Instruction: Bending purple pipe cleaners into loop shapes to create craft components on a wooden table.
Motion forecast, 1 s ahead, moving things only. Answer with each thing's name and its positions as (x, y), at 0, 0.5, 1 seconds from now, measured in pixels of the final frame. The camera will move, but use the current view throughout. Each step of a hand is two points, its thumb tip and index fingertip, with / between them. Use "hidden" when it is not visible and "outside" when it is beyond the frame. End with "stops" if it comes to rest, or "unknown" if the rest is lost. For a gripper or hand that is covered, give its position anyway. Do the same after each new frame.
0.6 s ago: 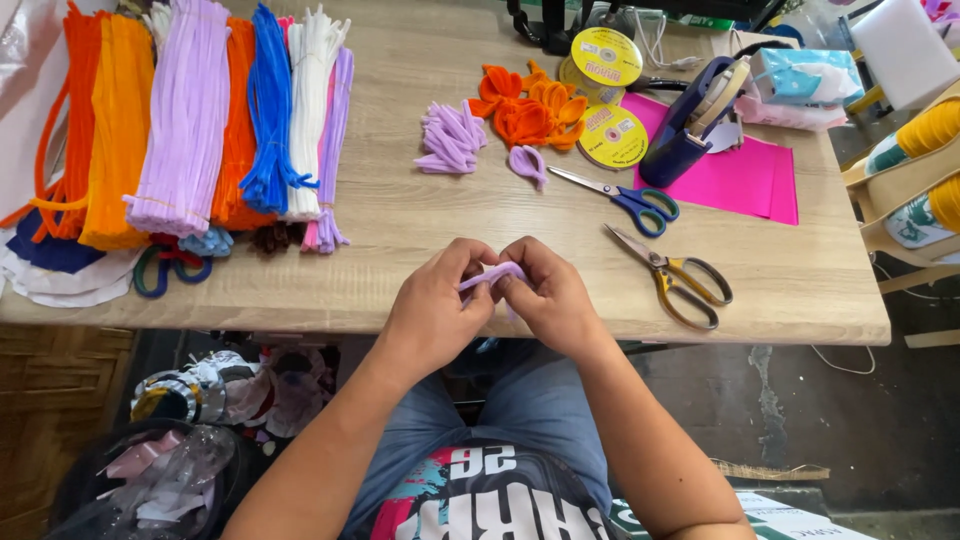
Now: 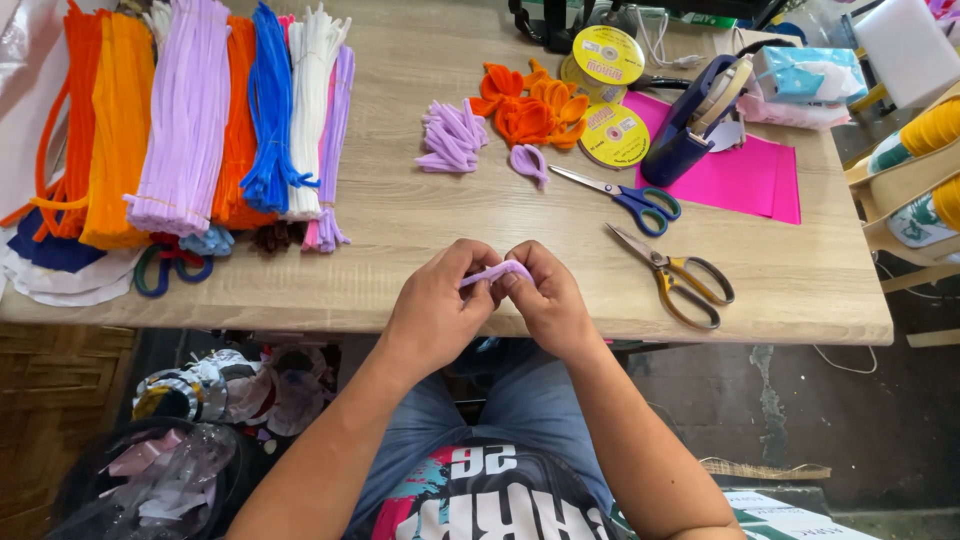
left hand: (485, 286)/(495, 261) (482, 276)/(492, 255) (494, 261)/(495, 263)

